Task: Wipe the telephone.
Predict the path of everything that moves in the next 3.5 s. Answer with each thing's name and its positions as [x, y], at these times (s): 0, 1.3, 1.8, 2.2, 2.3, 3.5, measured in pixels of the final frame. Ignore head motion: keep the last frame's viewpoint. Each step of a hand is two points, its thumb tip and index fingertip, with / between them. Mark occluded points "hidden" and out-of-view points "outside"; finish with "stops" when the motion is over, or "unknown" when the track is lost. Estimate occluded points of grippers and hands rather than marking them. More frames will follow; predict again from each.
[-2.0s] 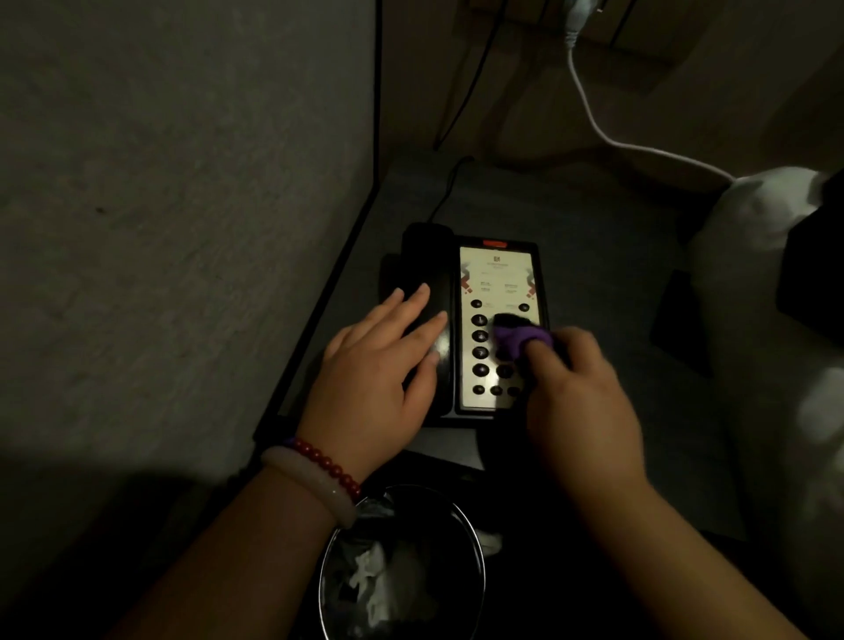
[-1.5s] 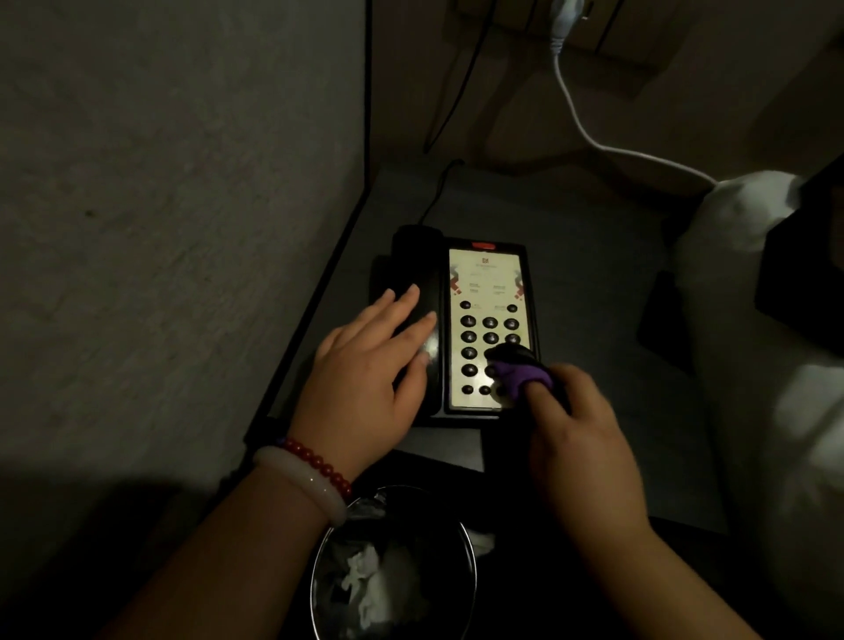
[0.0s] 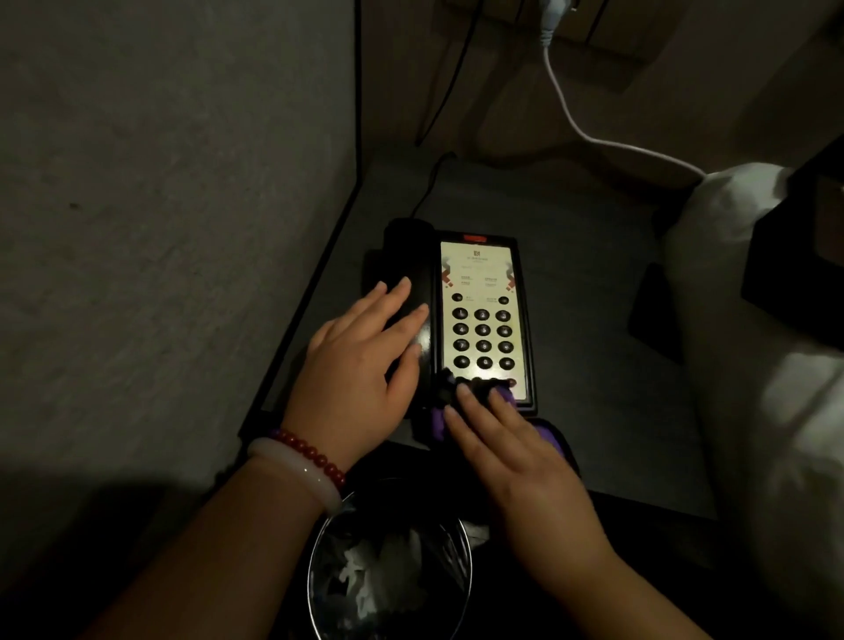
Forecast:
black telephone with cream keypad: [459, 319] [453, 258] [447, 206] [445, 175] [445, 175] [459, 176]
purple cleaning cloth: [488, 412] [497, 265] [477, 210] [473, 177] [473, 177] [685, 374]
left hand: [414, 344]/[425, 306] [443, 290]/[439, 224] [430, 229]/[432, 172] [427, 196]/[430, 142] [427, 195]/[430, 140] [704, 344]/[721, 311]
right hand: [485, 466]/[452, 403] [502, 283]/[507, 244] [478, 228]/[490, 192] [472, 195]/[485, 164] [473, 195]/[486, 163] [704, 399]/[715, 349]

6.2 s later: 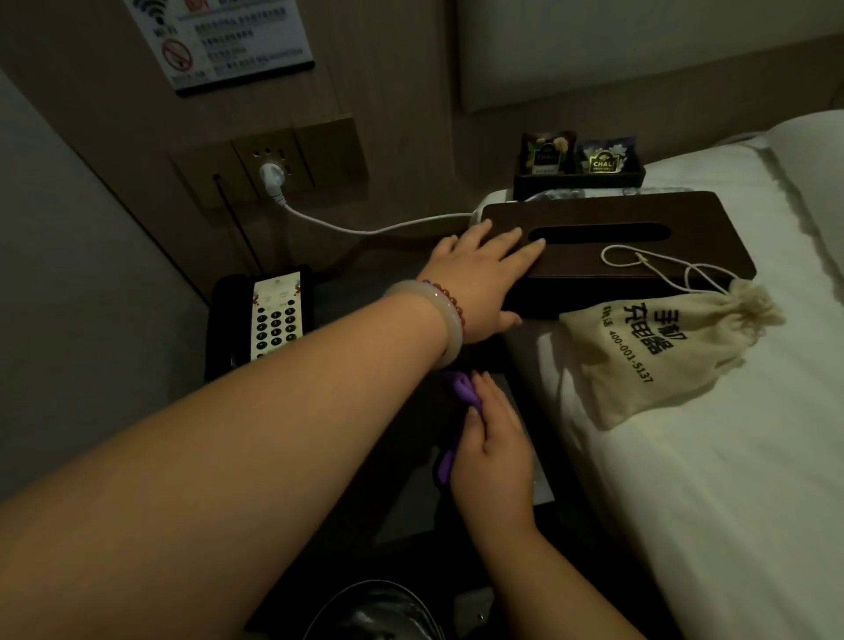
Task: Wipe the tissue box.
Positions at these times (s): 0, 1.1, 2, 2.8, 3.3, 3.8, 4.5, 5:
purple cleaning cloth: hidden [468, 400] [560, 406] [427, 409] [402, 394] [392, 394] [330, 392] [389, 386]
brown tissue box: hidden [615, 249] [486, 261] [323, 396] [311, 415] [301, 421] [265, 422] [290, 408]

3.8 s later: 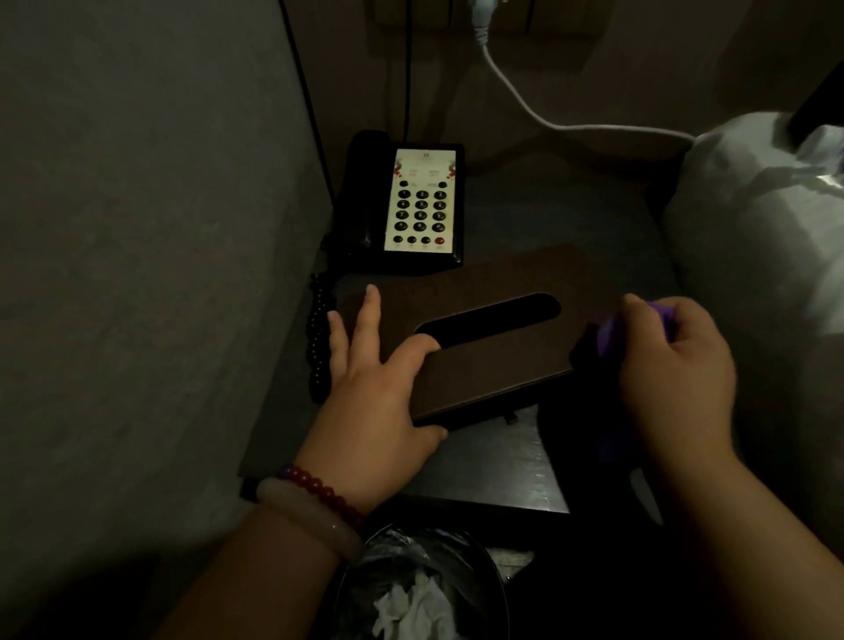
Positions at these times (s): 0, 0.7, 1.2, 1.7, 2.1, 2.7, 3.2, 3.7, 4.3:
purple cleaning cloth: [620, 337] [611, 307] [686, 326] [636, 309] [580, 240] [597, 216] [762, 243] [702, 318] [412, 237]
brown tissue box: [481, 333] [459, 319] [497, 312] [463, 304] [461, 283] [512, 267] [450, 263] [445, 266] [331, 219]
left hand: [452, 424]/[451, 345] [411, 413]/[443, 331] [418, 408]/[446, 332] [401, 396]/[426, 322] [382, 386]/[402, 309] [499, 324]/[464, 118] [437, 325]/[415, 131] [412, 326]/[334, 147] [350, 278]/[142, 88]
right hand: [634, 288]/[619, 316] [459, 276]/[443, 206] [570, 227]/[580, 153] [474, 285]/[464, 205] [509, 262]/[619, 144] [558, 259]/[624, 88] [484, 190]/[512, 23] [553, 152]/[657, 22] [372, 216]/[465, 59]

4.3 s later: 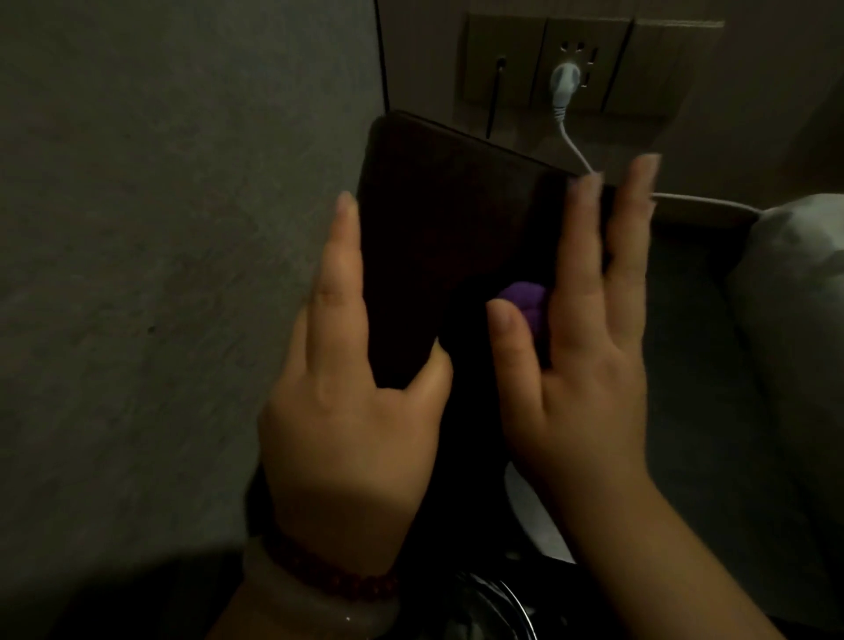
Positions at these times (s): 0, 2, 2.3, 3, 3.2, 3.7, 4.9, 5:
purple cleaning cloth: [526, 310] [689, 317] [736, 326] hidden outside hidden hidden hidden
brown tissue box: [462, 290] [606, 212] [692, 205] [630, 287] [655, 376] [625, 493] hidden hidden
right hand: [493, 290]/[588, 178] [545, 321]/[800, 89] [618, 335]/[778, 139] unknown

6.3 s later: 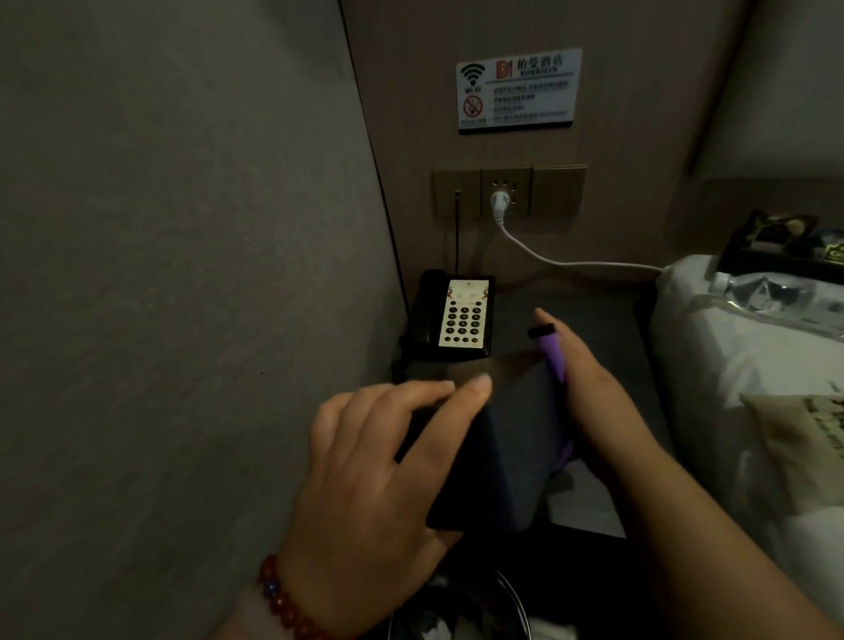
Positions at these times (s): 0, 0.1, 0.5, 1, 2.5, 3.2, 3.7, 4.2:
purple cleaning cloth: [554, 363] [553, 353] [586, 346] [633, 371] [507, 390] [498, 415] [576, 400] [606, 438]
brown tissue box: [494, 435] [489, 437] [499, 420] [487, 382] [464, 398] [461, 386] [481, 404] [460, 408]
left hand: [490, 488]/[474, 366] [484, 487]/[461, 379] [484, 507]/[423, 361] [395, 395]/[300, 310] [464, 417]/[431, 304] [462, 405]/[434, 291] [460, 482]/[403, 322] [355, 433]/[338, 373]
right hand: [537, 331]/[528, 300] [549, 322]/[539, 299] [585, 311]/[577, 330] [629, 350]/[628, 343] [509, 350]/[524, 298] [493, 366]/[514, 303] [580, 335]/[540, 336] [636, 346]/[577, 313]

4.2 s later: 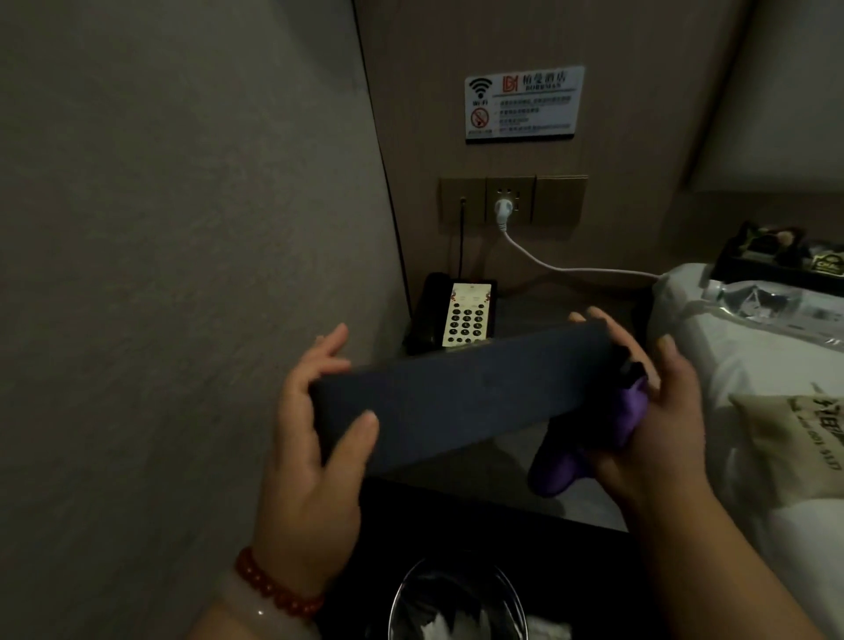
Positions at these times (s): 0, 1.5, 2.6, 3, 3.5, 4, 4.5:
purple cleaning cloth: [600, 425] [603, 443] [562, 419] [548, 410] [554, 412] [530, 418] [522, 421]
brown tissue box: [468, 393] [524, 404] [518, 415] [521, 417] [532, 419] [516, 415] [527, 421]
left hand: [375, 412]/[362, 357] [441, 408]/[433, 367] [442, 429]/[429, 391] [443, 429]/[428, 393] [452, 428]/[440, 391] [455, 427]/[444, 391] [480, 447]/[455, 395]
right hand: [628, 341]/[575, 312] [622, 410]/[611, 395] [632, 340]/[635, 336] [435, 402]/[435, 367] [448, 393]/[438, 365] [519, 415]/[529, 377] [514, 437]/[521, 411]

